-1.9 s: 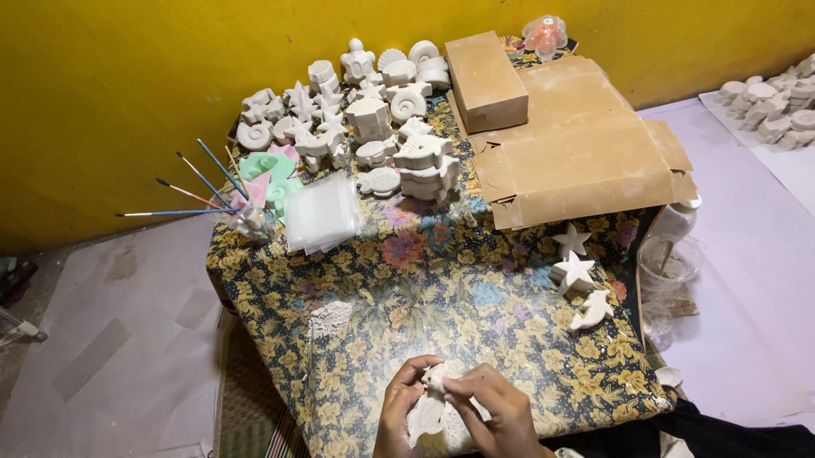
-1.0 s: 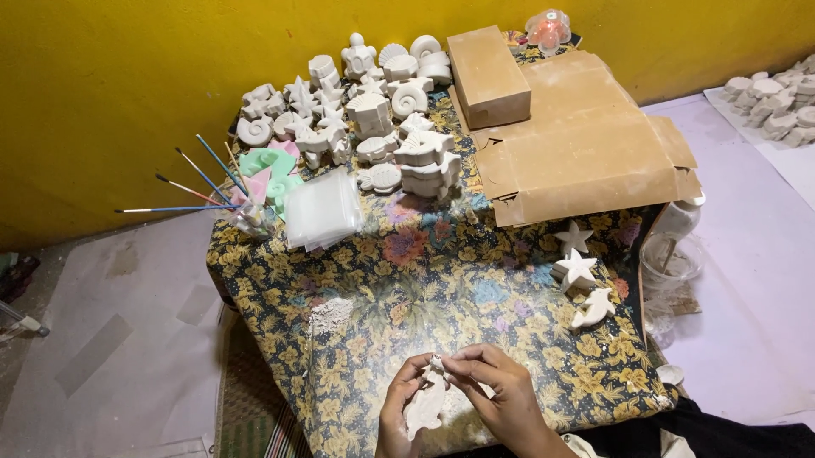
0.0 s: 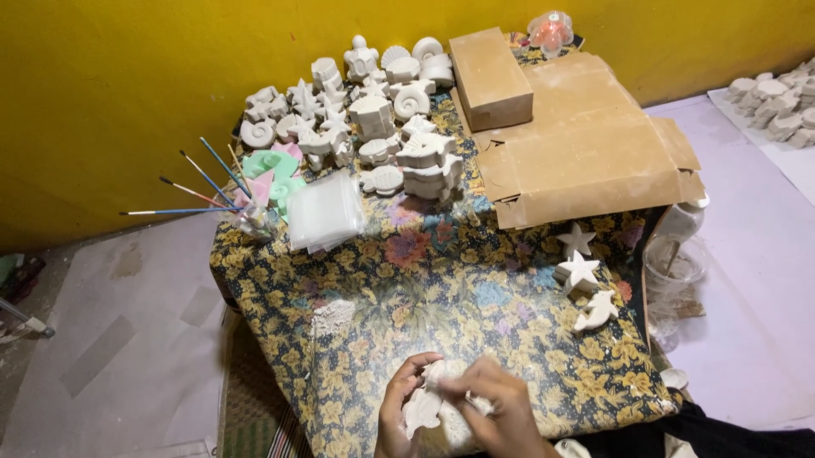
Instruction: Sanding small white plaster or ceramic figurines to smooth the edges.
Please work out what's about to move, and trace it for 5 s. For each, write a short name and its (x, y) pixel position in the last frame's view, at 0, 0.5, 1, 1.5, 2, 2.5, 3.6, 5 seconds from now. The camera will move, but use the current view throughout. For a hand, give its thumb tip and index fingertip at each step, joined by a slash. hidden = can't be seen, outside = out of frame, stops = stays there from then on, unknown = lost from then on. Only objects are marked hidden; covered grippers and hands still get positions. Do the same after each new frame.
white plaster dolphin figurine: (423, 405) (424, 399) (427, 388) (423, 395) (427, 382) (424, 388) (427, 385) (429, 392)
small rolled piece of sandpaper: (439, 379) (431, 389) (427, 409) (434, 385) (419, 417) (430, 388) (415, 415) (427, 415)
left hand: (412, 375)/(441, 357) (412, 374)/(440, 353) (408, 369)/(438, 351) (403, 366)/(435, 348) (398, 362)/(433, 346) (394, 365)/(436, 345) (383, 366)/(439, 351) (380, 371)/(437, 353)
right hand: (440, 402)/(434, 383) (435, 401)/(433, 382) (426, 414)/(423, 398) (438, 402)/(431, 382) (425, 425)/(418, 406) (430, 403)/(423, 389) (427, 423)/(419, 409) (437, 412)/(424, 405)

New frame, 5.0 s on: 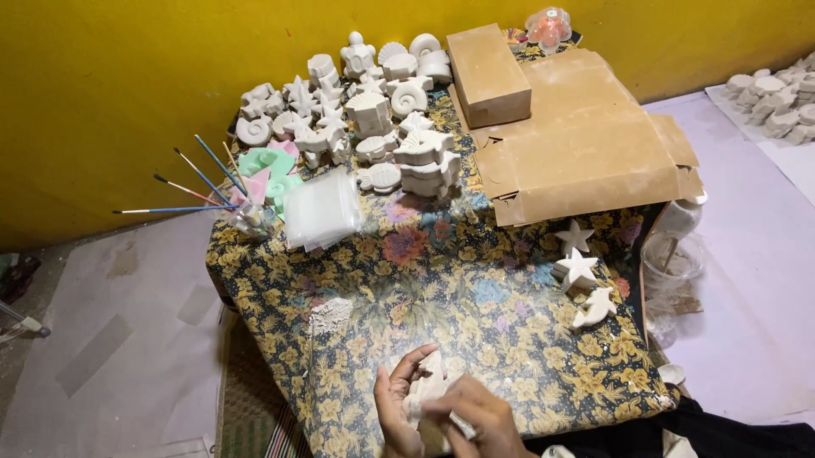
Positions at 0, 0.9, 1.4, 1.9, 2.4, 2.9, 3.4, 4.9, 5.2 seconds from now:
white plaster dolphin figurine: (427, 388) (426, 389) (420, 404) (412, 412) (421, 408) (420, 414) (417, 405) (424, 399) (422, 396)
small rolled piece of sandpaper: (424, 411) (421, 411) (433, 373) (421, 407) (436, 369) (434, 380) (424, 399) (429, 378) (428, 385)
left hand: (377, 367)/(435, 348) (381, 368)/(432, 347) (384, 372)/(435, 353) (380, 370)/(430, 354) (388, 373)/(436, 360) (391, 377)/(436, 365) (387, 366)/(435, 356) (393, 363)/(438, 347) (391, 364)/(436, 346)
right hand: (434, 408)/(421, 401) (433, 418)/(424, 395) (444, 394)/(435, 370) (432, 410)/(426, 395) (445, 388)/(437, 368) (448, 390)/(438, 368) (436, 406)/(424, 388) (431, 397)/(427, 382) (431, 399)/(427, 386)

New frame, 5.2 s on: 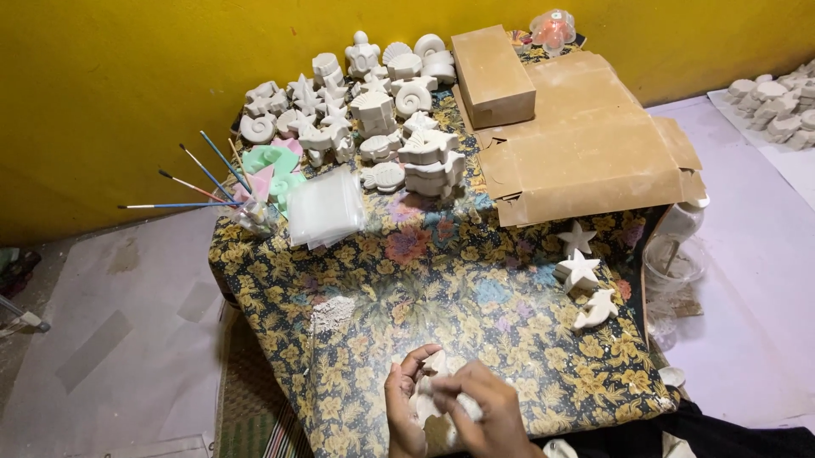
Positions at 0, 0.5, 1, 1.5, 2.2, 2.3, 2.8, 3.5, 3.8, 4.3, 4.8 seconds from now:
white plaster dolphin figurine: (424, 397) (429, 383) (425, 396) (425, 389) (426, 396) (433, 409) (426, 408) (430, 412) (432, 414) (430, 413) (433, 407)
small rolled piece of sandpaper: (430, 385) (420, 411) (435, 377) (424, 404) (426, 409) (440, 376) (426, 401) (438, 384) (443, 376) (436, 381) (463, 361)
left hand: (393, 364)/(438, 347) (391, 366)/(437, 348) (389, 367)/(433, 347) (388, 369)/(434, 351) (393, 376)/(437, 357) (399, 374)/(442, 357) (397, 375)/(443, 358) (400, 378)/(445, 362) (400, 379)/(443, 364) (400, 377)/(443, 363) (399, 367)/(451, 360)
right hand: (433, 400)/(429, 387) (429, 414)/(422, 398) (439, 395)/(434, 376) (432, 412)/(426, 392) (435, 414)/(428, 397) (445, 393)/(441, 380) (445, 408)/(433, 392) (453, 396)/(442, 375) (452, 388)/(446, 365) (449, 392)/(443, 370) (467, 371)/(464, 351)

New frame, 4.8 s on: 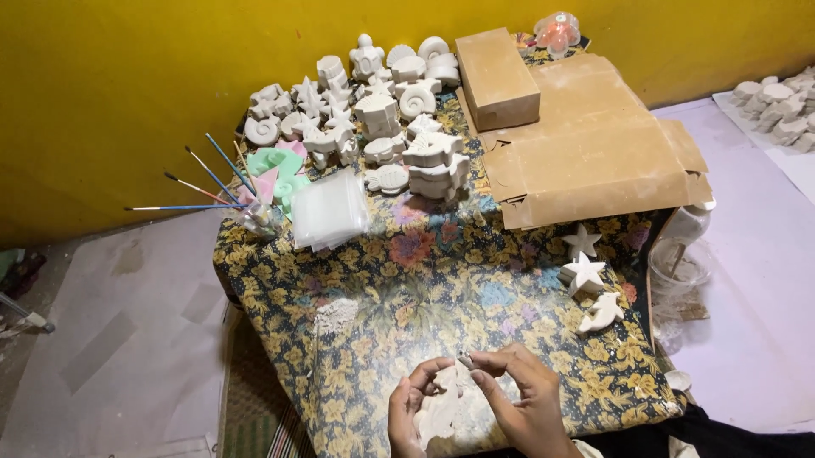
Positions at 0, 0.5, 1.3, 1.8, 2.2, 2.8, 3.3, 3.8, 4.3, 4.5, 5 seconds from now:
white plaster dolphin figurine: (438, 408) (435, 409) (430, 395) (431, 404) (430, 399) (430, 401) (431, 389) (430, 401) stops
small rolled piece of sandpaper: (469, 363) (448, 370) (435, 397) (437, 389) (435, 383) (434, 383) (424, 410) (444, 368) (439, 376) (436, 381) (446, 366)
left hand: (404, 368)/(456, 361) (400, 370)/(448, 354) (398, 367)/(442, 349) (401, 368)/(446, 351) (400, 367)/(444, 350) (396, 366)/(442, 349) (397, 371)/(440, 349) (401, 373)/(441, 352) stops
right hand: (472, 373)/(469, 352) (453, 387)/(448, 363) (437, 413)/(431, 392) (442, 402)/(437, 381) (441, 403)/(433, 387) (440, 403)/(433, 382) (436, 422)/(428, 397) (447, 388)/(440, 366) (449, 388)/(444, 367) (446, 391)/(440, 366) (450, 382)/(446, 359)

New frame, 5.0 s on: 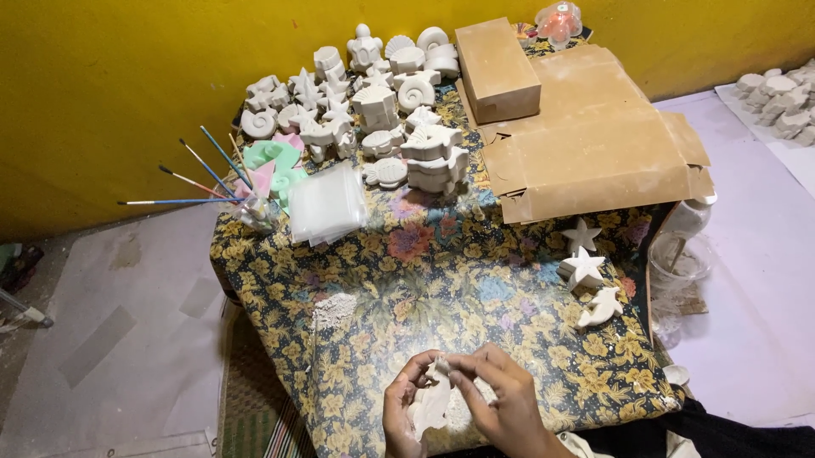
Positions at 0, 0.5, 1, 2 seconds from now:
white plaster dolphin figurine: (430, 403) (430, 402) (428, 403) (430, 384)
small rolled piece of sandpaper: (444, 365) (445, 363) (453, 360) (424, 402)
right hand: (448, 381)/(444, 358) (454, 376)/(447, 354) (460, 367)/(455, 349) (437, 407)/(428, 390)

